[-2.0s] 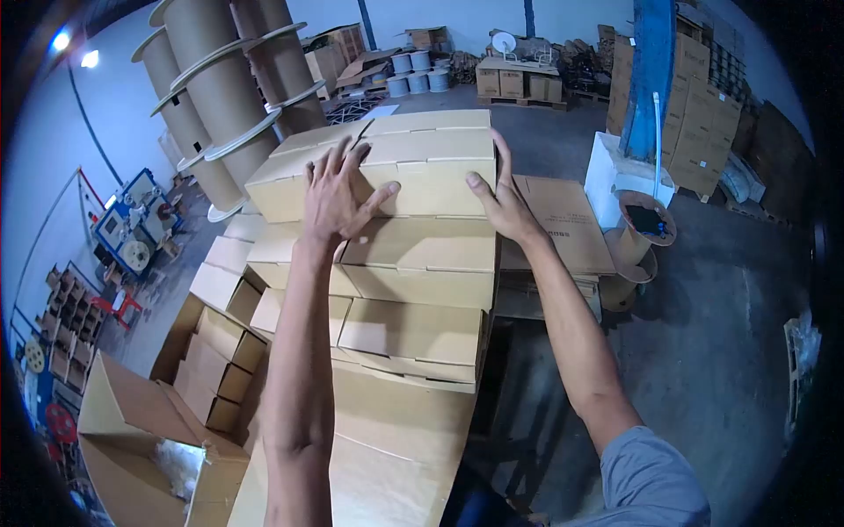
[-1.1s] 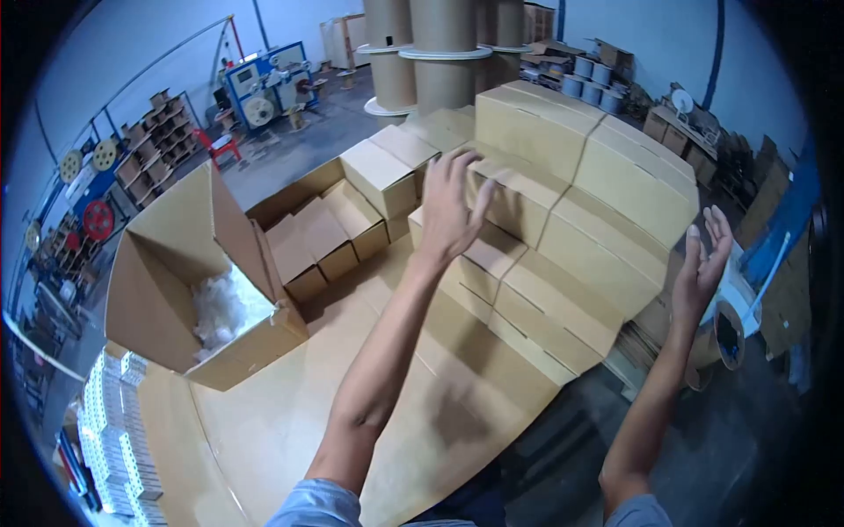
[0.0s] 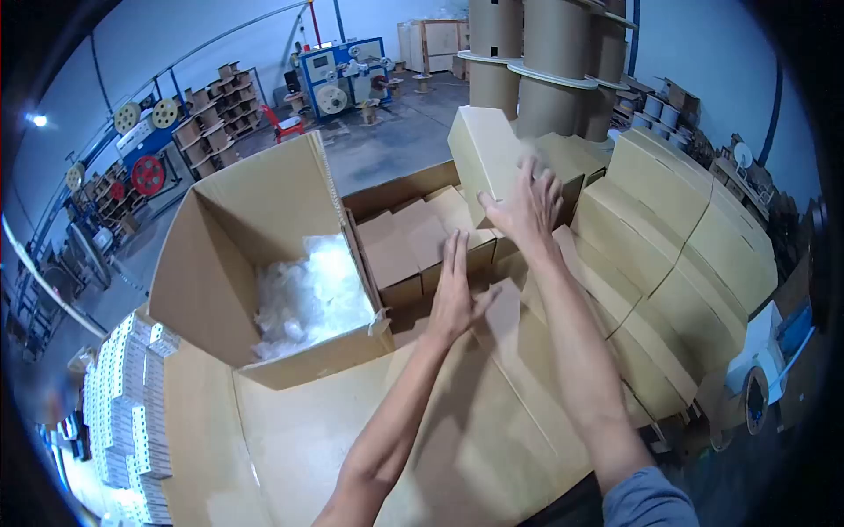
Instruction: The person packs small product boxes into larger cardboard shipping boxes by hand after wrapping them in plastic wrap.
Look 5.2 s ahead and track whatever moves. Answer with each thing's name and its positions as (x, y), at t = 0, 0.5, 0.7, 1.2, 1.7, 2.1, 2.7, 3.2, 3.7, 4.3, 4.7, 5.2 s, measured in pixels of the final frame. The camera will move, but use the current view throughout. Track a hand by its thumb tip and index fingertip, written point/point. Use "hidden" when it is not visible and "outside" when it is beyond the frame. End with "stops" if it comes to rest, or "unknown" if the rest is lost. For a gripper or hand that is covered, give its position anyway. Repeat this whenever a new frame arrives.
brown cardboard carton with hinged lid: (488, 161) (395, 466) (373, 497) (376, 494) (366, 499) (351, 433) (337, 382) (340, 382) stops
left hand: (499, 290)/(464, 233) (385, 523)/(336, 471) outside/(319, 486) (329, 520)/(286, 490) outside/(302, 510) (281, 456)/(278, 438) (264, 402)/(262, 389) (294, 412)/(280, 398) (299, 402)/(285, 389) (250, 440)/(225, 423) (166, 518)/(145, 515) outside
right hand: (490, 198)/(528, 162) outside/(413, 492) (428, 512)/(391, 477) (415, 458)/(421, 452) (404, 502)/(408, 480) (402, 411)/(389, 401) (382, 344)/(389, 325) (370, 331)/(393, 347) (384, 354)/(391, 333) (389, 348)/(394, 307) (299, 416)/(280, 379) (251, 462)/(214, 433)

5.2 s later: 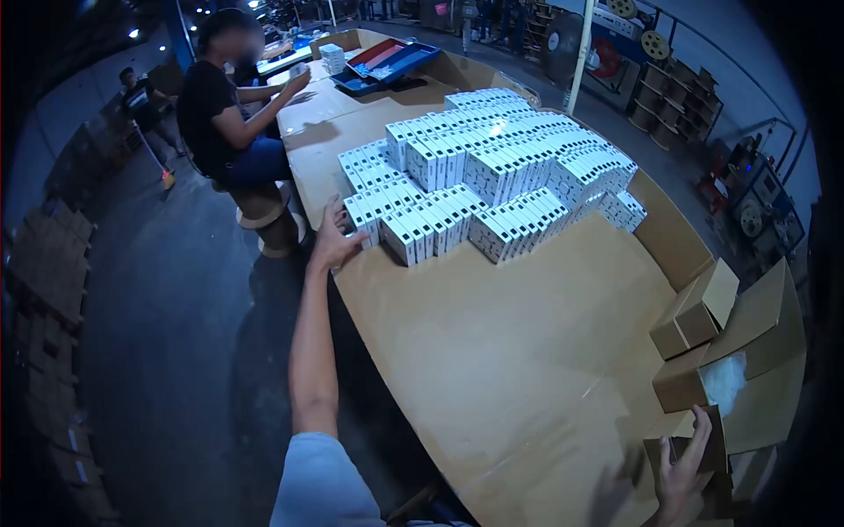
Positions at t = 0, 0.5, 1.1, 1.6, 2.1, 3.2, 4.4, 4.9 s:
small white product box: (356, 224) (546, 401) (707, 513) (715, 502) hidden outside outside outside
clear plastic bag: hidden hidden hidden (722, 342) (731, 454) (634, 520) (639, 507) (625, 513)
left hand: (369, 237)/(336, 194) (514, 427)/(502, 390) (740, 385)/(745, 381) (731, 337)/(734, 332) (740, 437)/(742, 432) outside/(663, 511) (640, 515)/(657, 481) (618, 523)/(624, 502)
right hand: (668, 444)/(697, 409) (577, 477)/(594, 442) outside/(684, 525) (689, 520)/(693, 514) (724, 500)/(728, 490) outside/(634, 523) (633, 526)/(627, 526) outside/(637, 525)

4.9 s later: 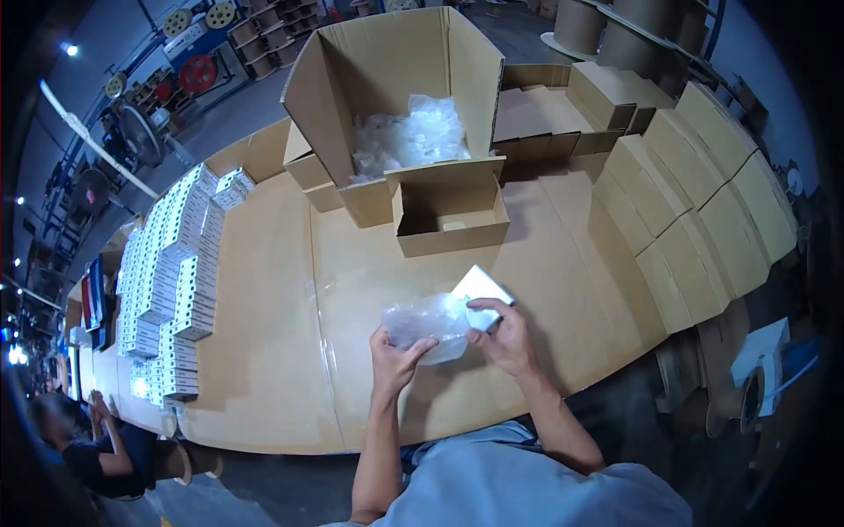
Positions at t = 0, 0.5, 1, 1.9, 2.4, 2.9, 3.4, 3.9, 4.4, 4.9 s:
small white product box: (480, 298) (466, 303) (451, 279) (466, 306) (442, 299) (427, 305) (433, 303) (437, 314) (438, 318) (436, 329)
clear plastic bag: (427, 328) (434, 331) (449, 343) (449, 353) (441, 347) (438, 351) (440, 342) (437, 335) (437, 316) (435, 324)
left hand: (437, 338)/(419, 321) (450, 345)/(433, 324) (459, 356)/(446, 334) (457, 356)/(446, 332) (453, 352)/(441, 329) (406, 324)/(419, 317) (395, 317)/(407, 296) (396, 319)/(396, 286) (400, 319)/(401, 289) (401, 315)/(384, 284)
right hand: (466, 330)/(469, 310) (471, 331)/(468, 318) (472, 292)/(494, 268) (482, 294)/(489, 275) (458, 282)/(470, 272) (473, 315)/(475, 289) (468, 314)/(464, 301) (472, 311)/(468, 302) (470, 303)/(468, 301) (448, 329)/(448, 312)

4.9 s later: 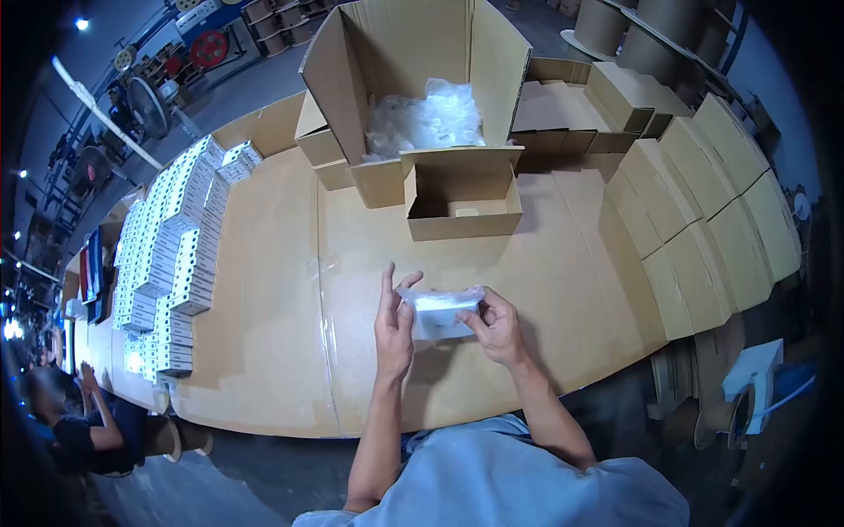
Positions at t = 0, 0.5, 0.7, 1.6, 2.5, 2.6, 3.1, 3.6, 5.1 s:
small white product box: (443, 316) (440, 325) (435, 316) (482, 214) (508, 187) (509, 188) (527, 185) (532, 179) (515, 183)
clear plastic bag: (443, 311) (443, 320) (437, 313) (480, 211) (508, 184) (508, 185) (526, 185) (530, 179) (515, 180)
small white product box: hidden hidden hidden hidden hidden hidden (140, 379) (157, 381) (545, 169)
left hand: (410, 300)/(393, 267) (414, 312)/(428, 313) (403, 304)/(419, 305) (432, 274)/(426, 254) (454, 238)/(457, 209) (458, 239)/(459, 214) (241, 320)/(226, 308) (176, 374)/(166, 381) (460, 152)/(454, 145)
right hand: (456, 317)/(457, 299) (464, 314)/(461, 307) (471, 313)/(465, 302) (495, 240)/(505, 226) (513, 194)/(520, 187) (510, 195)/(518, 192) (530, 189)/(536, 189) (532, 188)/(537, 176) (554, 229)/(540, 218)

